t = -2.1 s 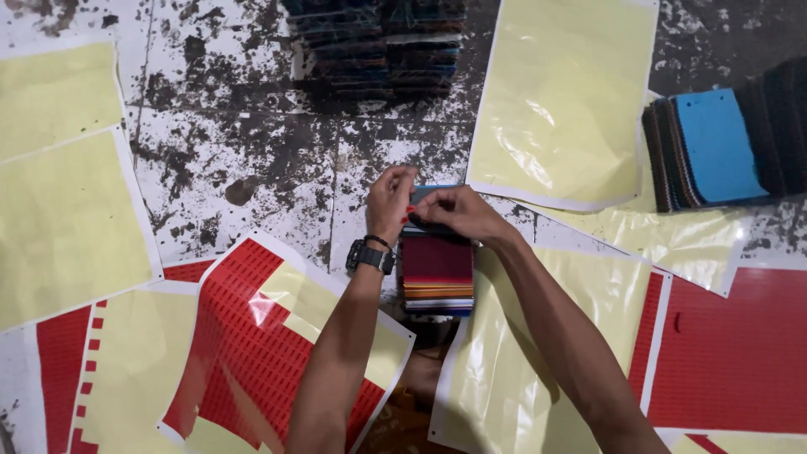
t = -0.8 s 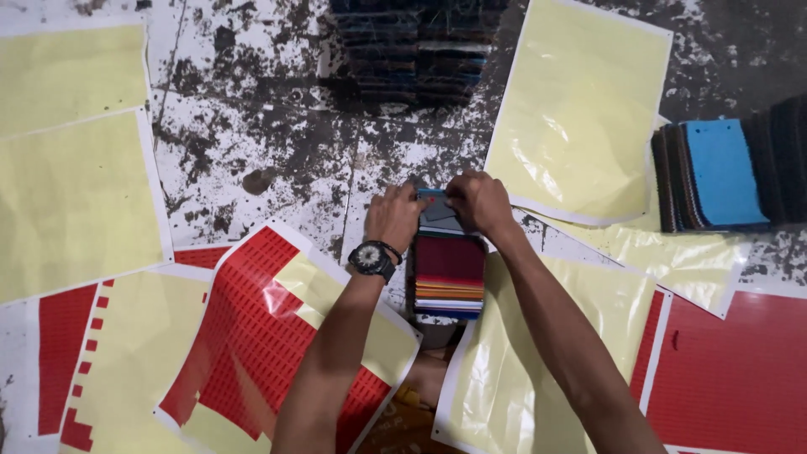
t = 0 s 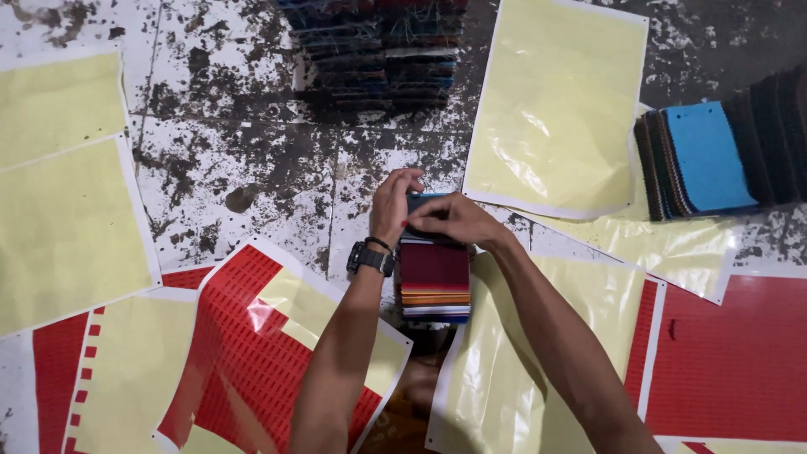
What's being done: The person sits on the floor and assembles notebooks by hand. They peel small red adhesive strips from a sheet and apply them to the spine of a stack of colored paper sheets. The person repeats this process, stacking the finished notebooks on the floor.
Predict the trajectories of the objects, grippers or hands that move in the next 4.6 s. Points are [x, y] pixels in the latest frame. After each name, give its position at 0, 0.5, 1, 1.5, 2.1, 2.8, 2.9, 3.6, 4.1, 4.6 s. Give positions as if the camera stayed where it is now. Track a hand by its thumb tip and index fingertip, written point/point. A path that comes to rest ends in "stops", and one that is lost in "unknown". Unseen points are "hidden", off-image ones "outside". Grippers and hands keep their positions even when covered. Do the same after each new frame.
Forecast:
left hand: [405, 176]/[422, 172] [398, 174]/[410, 171] [403, 171]/[418, 173] [390, 182]/[391, 176] [394, 207]/[392, 192] [408, 208]/[396, 192] [406, 205]/[395, 190] [412, 226]/[419, 221] [410, 240]/[416, 224] [408, 231]/[412, 239]
right hand: [410, 226]/[404, 220] [408, 221]/[406, 218] [406, 228]/[407, 225] [422, 223]/[419, 223] [421, 210]/[422, 209] [435, 213]/[434, 209] [434, 210]/[435, 207] [433, 239]/[430, 234] [422, 247]/[433, 249] [418, 260]/[430, 248]

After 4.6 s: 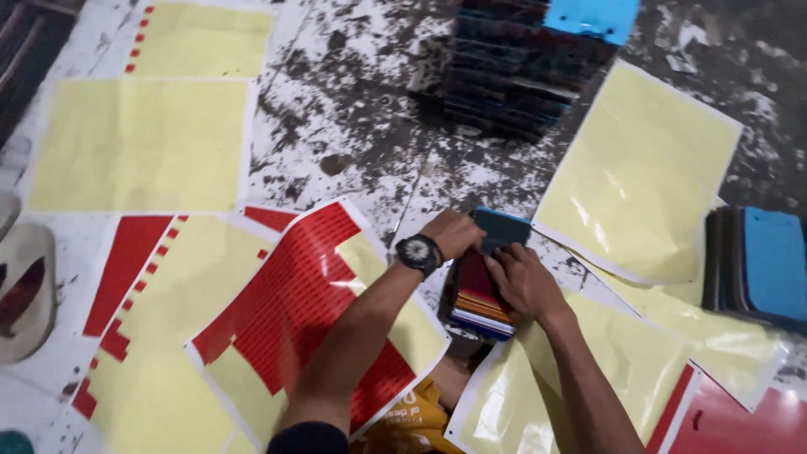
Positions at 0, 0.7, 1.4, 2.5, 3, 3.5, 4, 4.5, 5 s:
partly peeled red sticker sheet: [313, 322] [313, 322] [318, 340] [313, 343] [312, 342] [313, 342] [317, 344] [311, 345] [311, 342]
left hand: [473, 239]/[474, 248] [417, 366]/[409, 375] [330, 297]/[336, 286] [280, 288]/[273, 275] [290, 279]/[285, 262] [297, 276]/[288, 256] [295, 282]/[294, 274] [336, 295]/[337, 287] [333, 295]/[336, 288]
right hand: [485, 263]/[494, 259] [430, 282]/[422, 266] [344, 279]/[353, 280] [373, 277]/[370, 267] [370, 278]/[369, 267] [374, 278]/[373, 267] [375, 265]/[378, 256] [364, 272]/[367, 260] [375, 255]/[377, 253]

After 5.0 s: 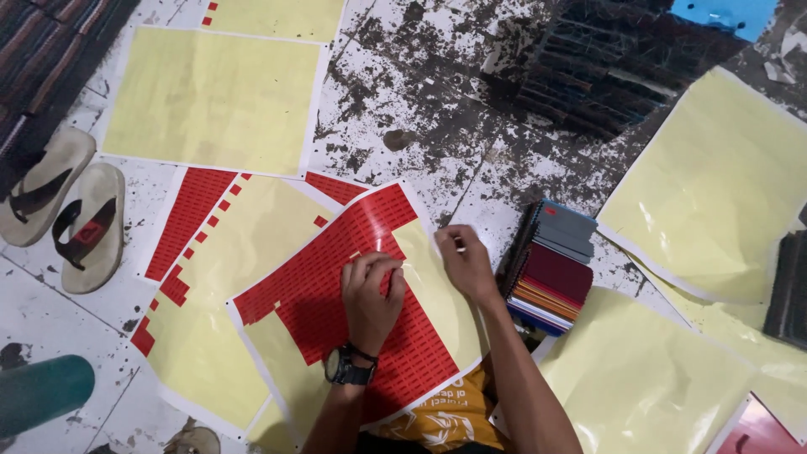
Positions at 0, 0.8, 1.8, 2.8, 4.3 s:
partly peeled red sticker sheet: [358, 313] [355, 311] [355, 309] [360, 313] [374, 309]
left hand: [399, 270]/[402, 262] [409, 273]/[411, 272] [424, 282]/[421, 278] [391, 276]/[382, 249] [419, 288]/[410, 257]
right hand: [440, 235]/[440, 234] [416, 275]/[414, 265] [432, 276]/[426, 286] [395, 269]/[411, 253] [441, 262]/[428, 246]

